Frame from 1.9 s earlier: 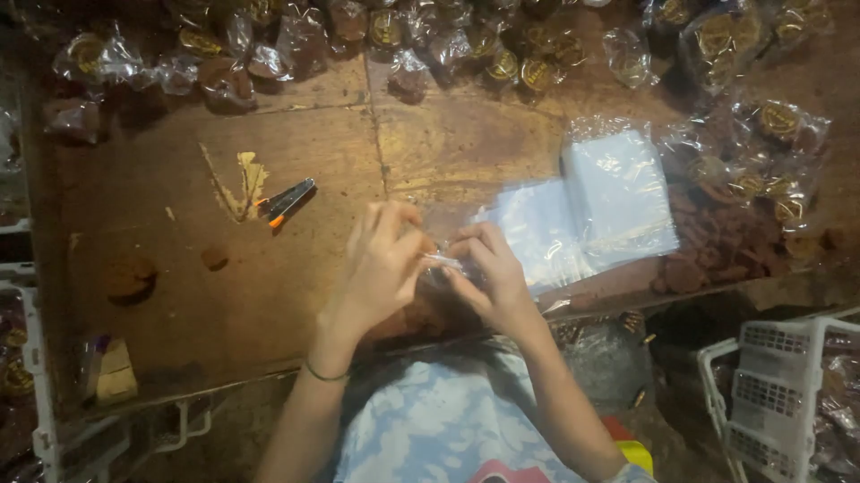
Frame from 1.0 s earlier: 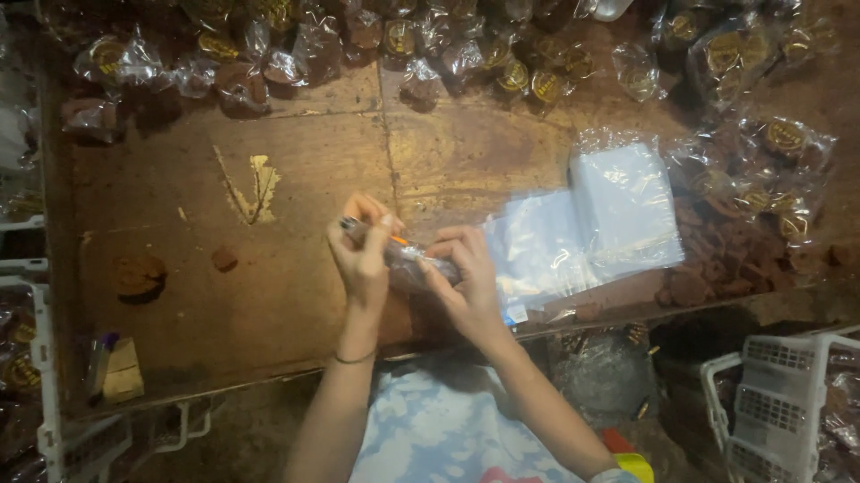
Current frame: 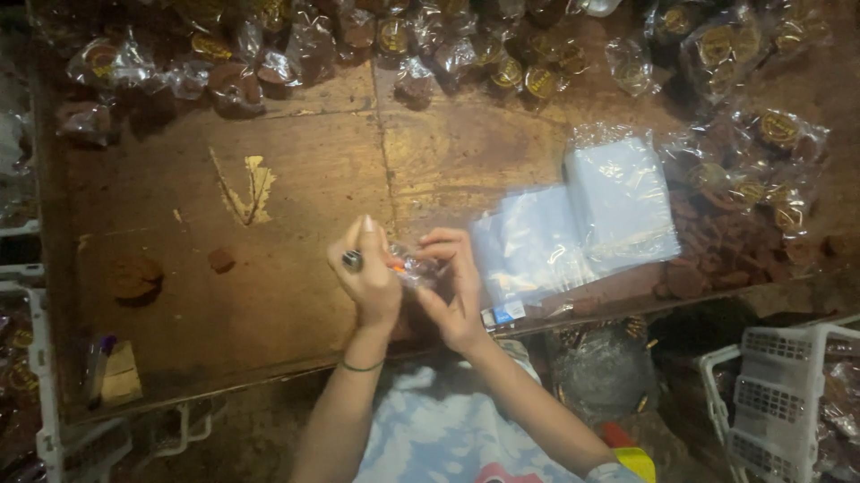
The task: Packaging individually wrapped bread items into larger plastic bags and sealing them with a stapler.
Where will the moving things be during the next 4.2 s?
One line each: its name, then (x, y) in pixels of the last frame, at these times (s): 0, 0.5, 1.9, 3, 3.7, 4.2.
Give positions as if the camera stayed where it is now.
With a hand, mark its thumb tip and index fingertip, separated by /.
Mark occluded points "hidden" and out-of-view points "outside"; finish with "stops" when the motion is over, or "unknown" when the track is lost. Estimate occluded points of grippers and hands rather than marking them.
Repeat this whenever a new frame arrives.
small stapler with orange tips: (371, 262) (304, 280) hidden (334, 287) stops
clear bag filled with breads: (415, 270) (546, 244) hidden hidden hidden hidden
large clear plastic bag: hidden hidden (523, 241) (490, 226) (492, 237) (505, 236)
left hand: (369, 220)/(389, 260) (289, 237)/(304, 261) (363, 245)/(344, 254) (437, 246)/(441, 242) (463, 268)/(447, 266) (157, 82)/(141, 71)
right hand: (417, 289)/(417, 258) (602, 230)/(596, 231) (446, 269)/(467, 251) (448, 277)/(447, 268) (464, 282)/(466, 285) (517, 236)/(519, 237)

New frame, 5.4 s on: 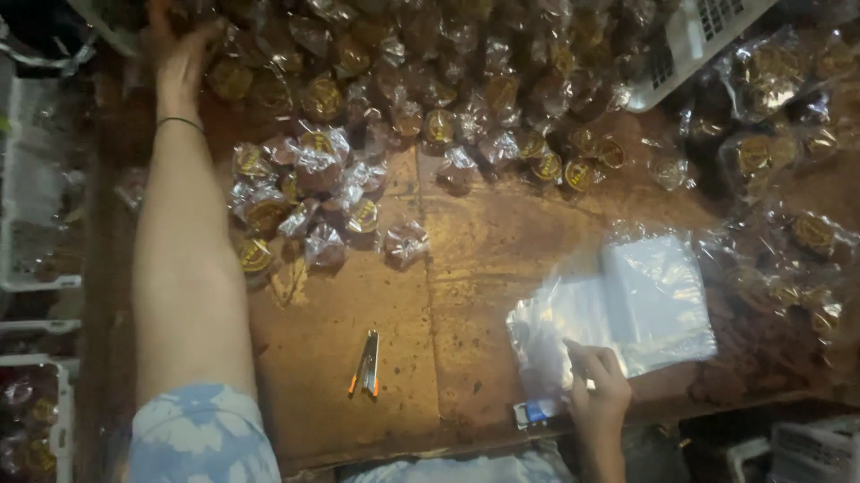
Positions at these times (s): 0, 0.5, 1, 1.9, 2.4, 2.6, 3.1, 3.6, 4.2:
large clear plastic bag: (551, 329) (545, 310) (558, 294) (530, 284) (519, 296) (531, 298) (538, 283) (524, 285) (531, 289)
wrapped round bread: (324, 246) (324, 246) (324, 246) (376, 320) (491, 382) (489, 351) (505, 337) (543, 354) (605, 401)
wrapped round bread: (360, 215) (360, 215) (360, 215) (360, 215) (360, 215) (360, 215) (360, 215) (360, 215) (414, 250)
left hand: (220, 24)/outside (317, 173)/(314, 143) (350, 315)/(333, 307) (388, 343)/(381, 312) (487, 380)/(456, 316) (470, 335)/(455, 318) (497, 321)/(481, 306) (496, 333)/(518, 310) (448, 295)/(445, 255)
right hand: (582, 371)/(566, 345) (548, 350)/(532, 335) (544, 344)/(531, 331) (494, 344)/(489, 334) (499, 355)/(487, 339) (521, 351)/(515, 344) (494, 369)/(489, 357) (521, 372)/(535, 351) (529, 375)/(529, 371)

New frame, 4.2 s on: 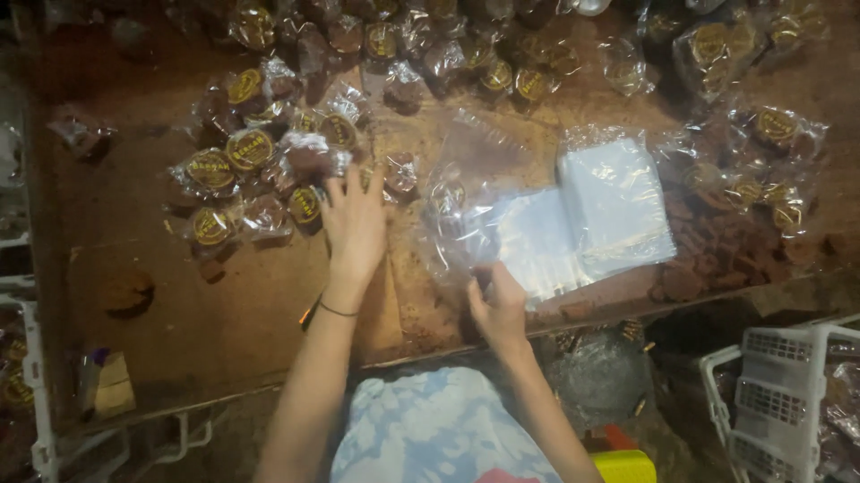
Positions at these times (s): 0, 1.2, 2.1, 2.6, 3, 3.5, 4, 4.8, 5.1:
large clear plastic bag: (470, 195) (462, 190) (445, 191) (454, 194) (457, 193) (468, 190) stops
wrapped round bread: (449, 201) (449, 201) (449, 201) (449, 201) (479, 192) (492, 154) stops
wrapped round bread: (363, 180) (413, 250) (432, 213) (438, 195) (443, 182) (458, 142) stops
wrapped round bread: (305, 205) (305, 205) (305, 205) (305, 205) (305, 205) (305, 205) (299, 206) (439, 259) (439, 259)
wrapped round bread: hidden (339, 174) (339, 174) (339, 174) (339, 174) (339, 174) (339, 174) (342, 209) (372, 262)
left hand: (391, 212)/(381, 170) (437, 265)/(406, 224) (466, 230)/(416, 192) (432, 256)/(407, 235) (476, 237)/(466, 226) (473, 257)/(482, 230) (330, 216)/(314, 180) (358, 221)/(342, 198) (383, 274)/(362, 238)
right hand: (477, 280)/(474, 275) (440, 263)/(442, 257) (479, 252)/(487, 256) (475, 269)/(480, 279) (472, 284)/(476, 294) (479, 280)/(480, 291) (472, 285)/(473, 297) (462, 268)/(464, 243) (463, 264)/(460, 248)

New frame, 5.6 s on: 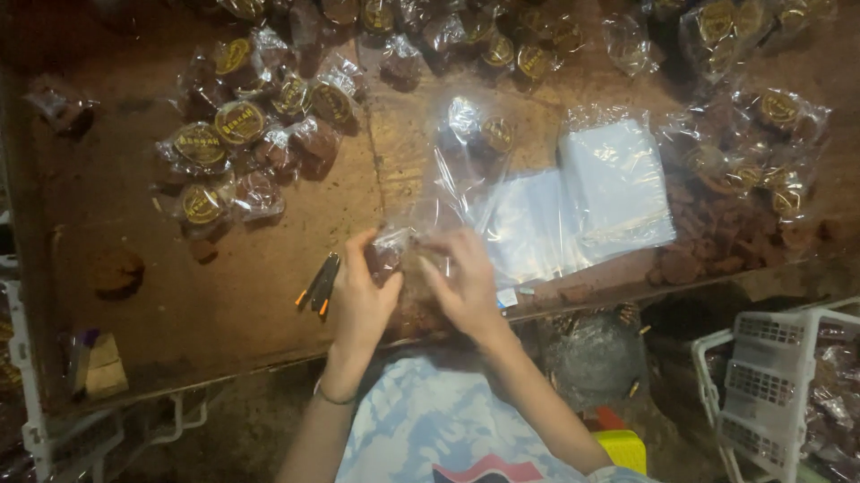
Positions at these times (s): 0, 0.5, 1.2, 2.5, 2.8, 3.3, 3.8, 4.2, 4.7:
small stapler with orange tips: (320, 286) (320, 286) (320, 286) (278, 260) (312, 273) (303, 255) (283, 271) stops
wrapped round bread: (392, 252) (376, 241) (370, 273) (357, 280) (357, 283) (351, 289) (417, 290) (404, 273) (444, 260)
left hand: (394, 275)/(370, 231) (378, 265)/(368, 238) (376, 270)/(365, 275) (305, 266)/(294, 266) (329, 246)/(329, 269) (324, 232)/(323, 258) (419, 263)/(392, 236) (359, 255)/(382, 241) (442, 254)/(429, 231)
right hand: (418, 260)/(419, 244) (389, 230)/(385, 232) (368, 277)/(371, 261) (374, 272)/(373, 273) (356, 280)/(359, 278) (366, 299)/(370, 284) (432, 292)/(427, 272) (410, 292)/(426, 280) (462, 251)/(463, 251)

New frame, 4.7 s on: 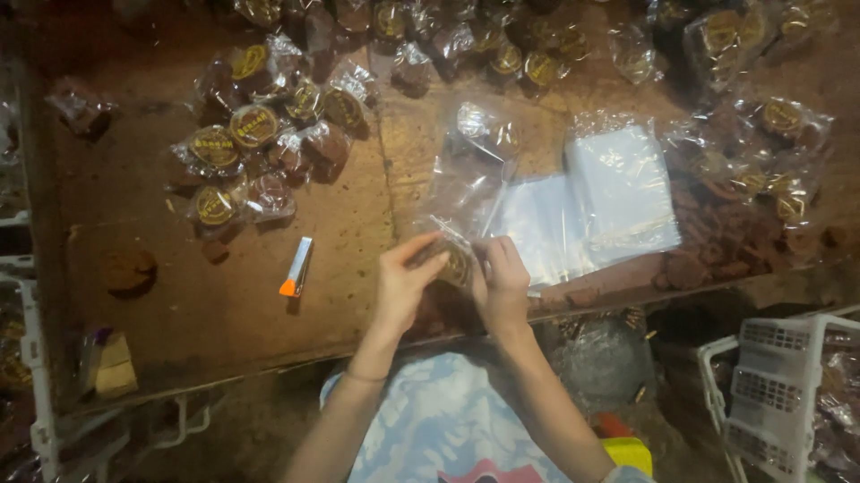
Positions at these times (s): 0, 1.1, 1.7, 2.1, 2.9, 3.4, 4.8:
large clear plastic bag: (470, 181) (469, 190) (451, 199) (466, 190) (457, 203) (469, 189) (472, 190)
wrapped round bread: (453, 260) (469, 170) hidden hidden hidden (473, 165) (473, 165)
wrapped round bread: (267, 197) (267, 197) (267, 197) (267, 197) (265, 191) (325, 223) (476, 198)
left hand: (450, 254)/(438, 231) (483, 166)/(460, 163) (468, 191)/(460, 183) (468, 237)/(468, 229) (266, 179)/(235, 175) (337, 238)/(336, 209) (483, 203)/(476, 223)
right hand: (471, 251)/(471, 251) (454, 273)/(453, 270) (459, 155)/(455, 121) (449, 160)/(446, 126) (454, 164)/(447, 132) (445, 259)/(451, 237) (455, 276)/(455, 276)

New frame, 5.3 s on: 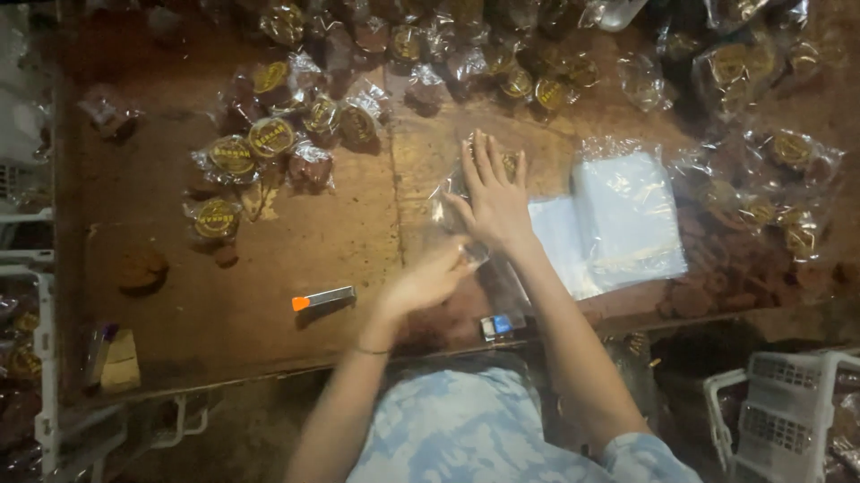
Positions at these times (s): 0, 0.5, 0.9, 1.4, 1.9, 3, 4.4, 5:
large clear plastic bag: (470, 208) (470, 218) (471, 220) (471, 205) (477, 195) (476, 190) (470, 208) (484, 246)
wrapped round bread: (310, 166) (325, 152) (343, 128) (362, 100) stops
wrapped round bread: (357, 126) (357, 126) (358, 121) (407, 288) (438, 241) hidden hidden hidden
left hand: (480, 262)/(478, 239) (357, 165)/(339, 148) (395, 126)/(371, 116) (415, 316)/(403, 278) (443, 241)/(431, 226) (420, 257)/(419, 263) (434, 266)/(423, 264) (450, 237)/(446, 235)
right hand: (443, 193)/(462, 145) (438, 199)/(454, 147) (440, 202)/(453, 153) (444, 269)/(442, 262) (437, 265)/(436, 263) (441, 255)/(422, 203) (479, 249)/(463, 214) (503, 233)/(515, 190)

